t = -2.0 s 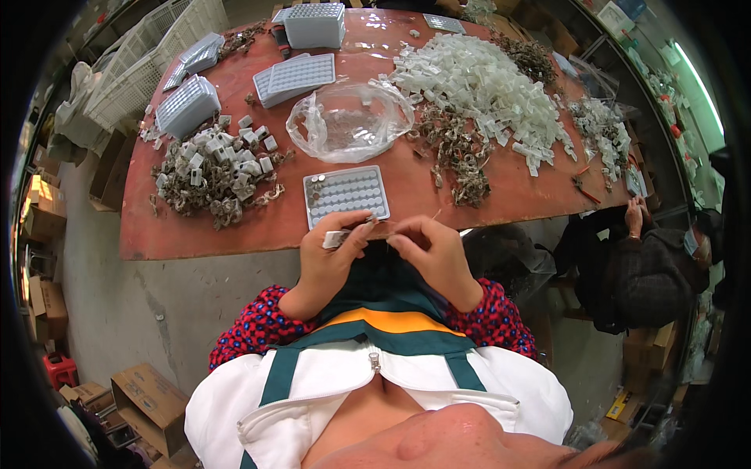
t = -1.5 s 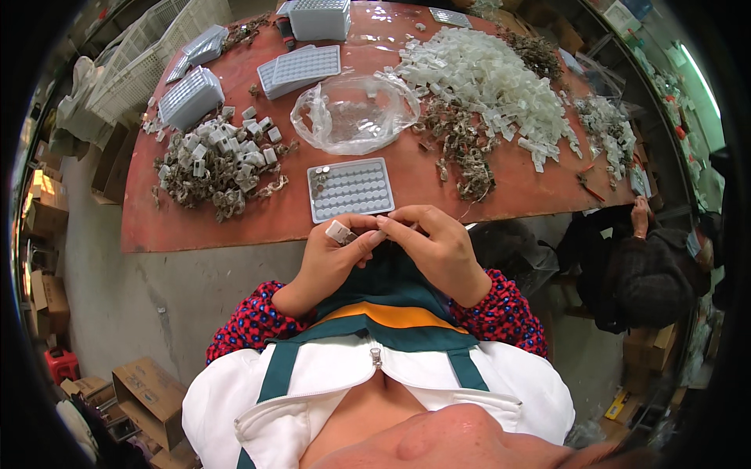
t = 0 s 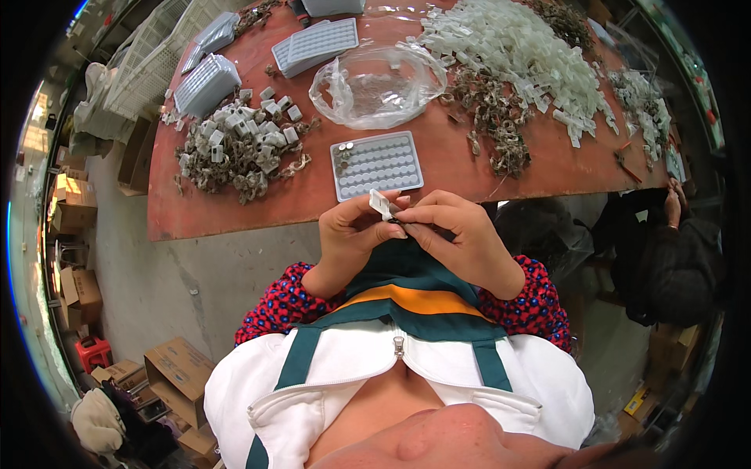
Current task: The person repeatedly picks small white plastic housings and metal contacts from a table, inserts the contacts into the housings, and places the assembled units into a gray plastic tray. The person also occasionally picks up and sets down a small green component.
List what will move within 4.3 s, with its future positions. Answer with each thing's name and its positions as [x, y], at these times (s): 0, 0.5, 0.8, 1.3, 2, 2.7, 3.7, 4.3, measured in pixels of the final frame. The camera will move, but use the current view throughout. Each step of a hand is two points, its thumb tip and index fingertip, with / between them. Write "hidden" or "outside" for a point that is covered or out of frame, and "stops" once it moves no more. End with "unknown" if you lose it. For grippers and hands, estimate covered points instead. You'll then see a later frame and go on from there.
small white plastic housing with hinged lid: [381, 205] [371, 199] [371, 198] [372, 205] [340, 199] [355, 183] [357, 190] [345, 189]
left hand: [399, 227]/[396, 193] [383, 214]/[383, 185] [383, 216]/[384, 186] [386, 222]/[382, 188] [342, 209]/[348, 190] [351, 200]/[350, 179] [354, 210]/[353, 187] [340, 207]/[341, 188]
right hand: [414, 230]/[404, 217] [412, 224]/[410, 214] [410, 223]/[407, 214] [405, 222]/[408, 213] [391, 174]/[391, 166] [374, 174]/[367, 165] [363, 206]/[364, 199] [359, 178]/[358, 168]

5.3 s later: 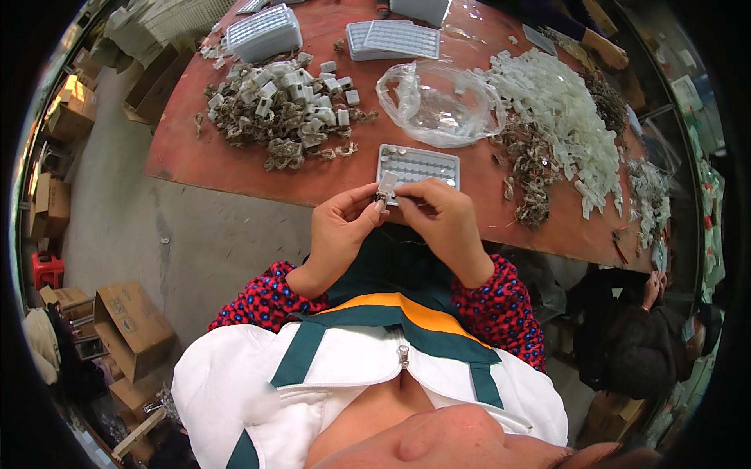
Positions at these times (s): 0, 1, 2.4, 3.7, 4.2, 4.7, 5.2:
small white plastic housing with hinged lid: [386, 190] [416, 196] [400, 200] [409, 188] [425, 205] [432, 210] [434, 211]
left hand: [378, 205]/[379, 184] [410, 208]/[414, 183] [399, 207]/[405, 182] [391, 176]/[413, 170] [409, 194]/[426, 184] [422, 206]/[431, 190] [424, 206]/[437, 192]
right hand: [402, 202]/[403, 191] [425, 200]/[425, 185] [450, 133]/[450, 126] [461, 100]/[455, 99] [447, 209]/[450, 200] [447, 221]/[452, 209] [449, 221]/[453, 207]

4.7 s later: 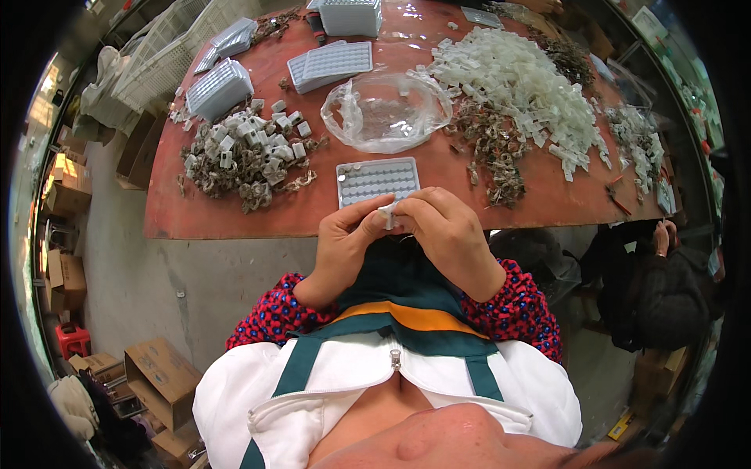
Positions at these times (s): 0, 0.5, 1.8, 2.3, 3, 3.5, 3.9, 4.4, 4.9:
small white plastic housing with hinged lid: [390, 216] [391, 216] [510, 56] hidden hidden hidden hidden hidden hidden
tangled bundle of thin wire: hidden hidden hidden [517, 81] [508, 133] [602, 115] [518, 96] [519, 86] [519, 78]
left hand: [380, 214]/[390, 197] [380, 214]/[394, 197] [339, 201]/[356, 184] [374, 175]/[380, 171] [413, 130]/[422, 123] [257, 166]/[264, 153] [309, 191]/[319, 179] [296, 182]/[285, 167] [451, 167]/[471, 160]
right hand: [405, 222]/[405, 211] [406, 222]/[403, 208] [505, 62]/[503, 55] [522, 72]/[516, 72] [515, 137]/[504, 128] [616, 128]/[611, 102] [527, 92]/[522, 82] [531, 80]/[523, 71] [530, 76]/[521, 65]

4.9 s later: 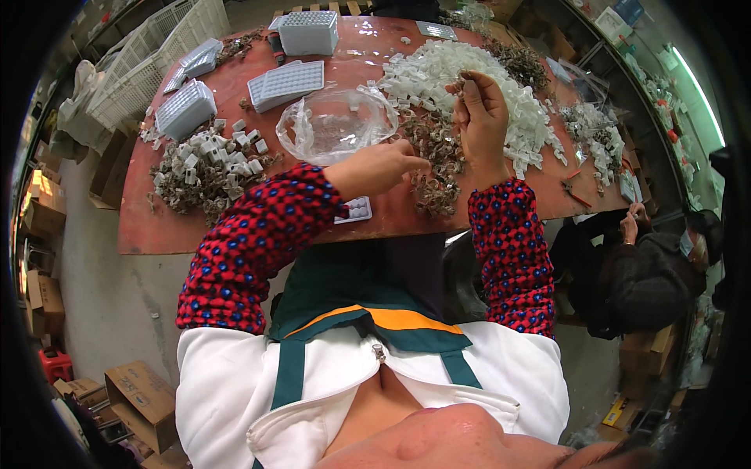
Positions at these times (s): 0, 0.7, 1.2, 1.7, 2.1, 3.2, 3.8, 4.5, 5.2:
tangled bundle of thin wire: [459, 84] [467, 53] [502, 52] [535, 105] [551, 110] [447, 220] [380, 265] [378, 262] [360, 220]
left hand: [400, 175]/[420, 167] [419, 170]/[422, 166] [415, 151]/[419, 161] [429, 168]/[430, 169] [420, 166]/[422, 166] [436, 204]/[444, 214] [366, 273]/[376, 237] [351, 252]/[370, 250] [344, 235]/[347, 220]
right hand: [469, 82]/[461, 72] [475, 51]/[470, 47] [509, 53]/[501, 47] [542, 108]/[531, 91] [555, 100]/[545, 90] [471, 209]/[456, 200] [393, 263]/[386, 258] [395, 253]/[384, 245] [352, 269]/[353, 258]

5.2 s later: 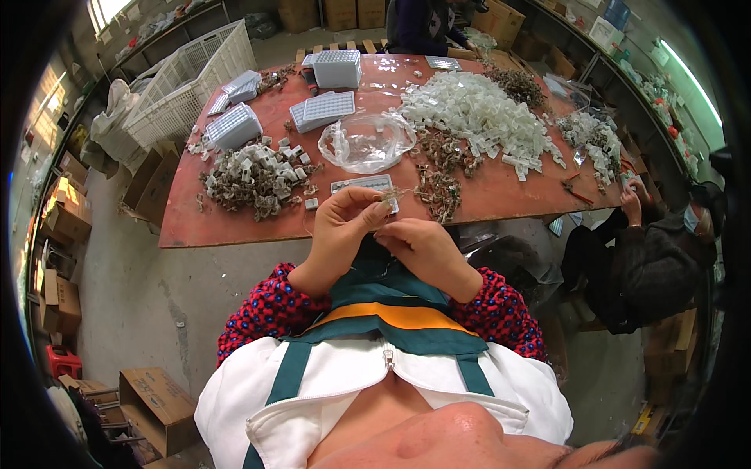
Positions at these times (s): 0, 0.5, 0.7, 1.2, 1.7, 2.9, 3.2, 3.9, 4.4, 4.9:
tangled bundle of thin wire: [391, 198] [404, 227] [401, 228] [379, 188] [394, 217] [395, 224] [395, 220] [383, 195] [370, 208] [352, 190]
small white plastic housing on a wire: [311, 203] [311, 203] [311, 203] [311, 203] [311, 203] [311, 203] [311, 203] [311, 203] [333, 221] [356, 239]
left hand: [380, 206]/[381, 197] [387, 235]/[392, 216] [385, 232]/[390, 217] [373, 196]/[375, 186] [390, 220]/[390, 210] [384, 215]/[389, 212] [391, 217]/[394, 210] [382, 205]/[391, 200] [362, 221]/[373, 208] [343, 199]/[352, 188]
right hand: [385, 240]/[385, 233] [404, 213]/[405, 206] [401, 211]/[399, 209] [378, 251]/[369, 248] [398, 241]/[398, 230] [402, 241]/[394, 209] [404, 227]/[396, 206] [399, 213]/[381, 172] [385, 195]/[377, 186] [366, 231]/[359, 224]

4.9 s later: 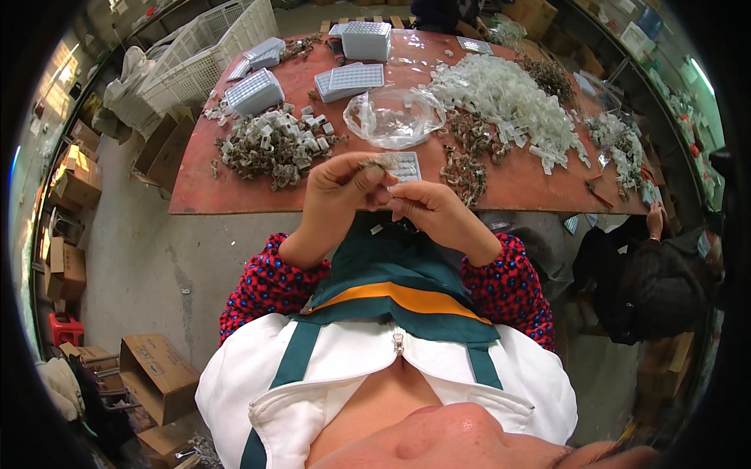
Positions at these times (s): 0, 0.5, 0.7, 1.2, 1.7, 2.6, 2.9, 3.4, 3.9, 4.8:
tangled bundle of thin wire: [380, 165] [371, 161] [415, 223] [391, 170] [406, 199] [399, 209] [400, 207] [388, 208] [279, 165] hidden
small white plastic housing on a wire: [382, 222] [399, 238] [395, 248] [387, 270] hidden hidden hidden hidden [304, 164] hidden
left hand: [371, 174]/[382, 163] [366, 169]/[369, 158] [400, 225]/[408, 221] [383, 178]/[386, 163] [397, 203]/[398, 195] [386, 211]/[387, 203] [381, 206]/[379, 201] [373, 214]/[370, 200] [286, 154]/[278, 149] [311, 107]/[311, 95]
right hand: [391, 209]/[383, 201] [415, 228]/[412, 222] [427, 196]/[426, 189] [382, 264]/[370, 244] [403, 245]/[414, 241] [399, 198]/[394, 198] [393, 193]/[388, 202] [384, 203]/[385, 199] [373, 218]/[358, 208] [450, 147]/[461, 146]

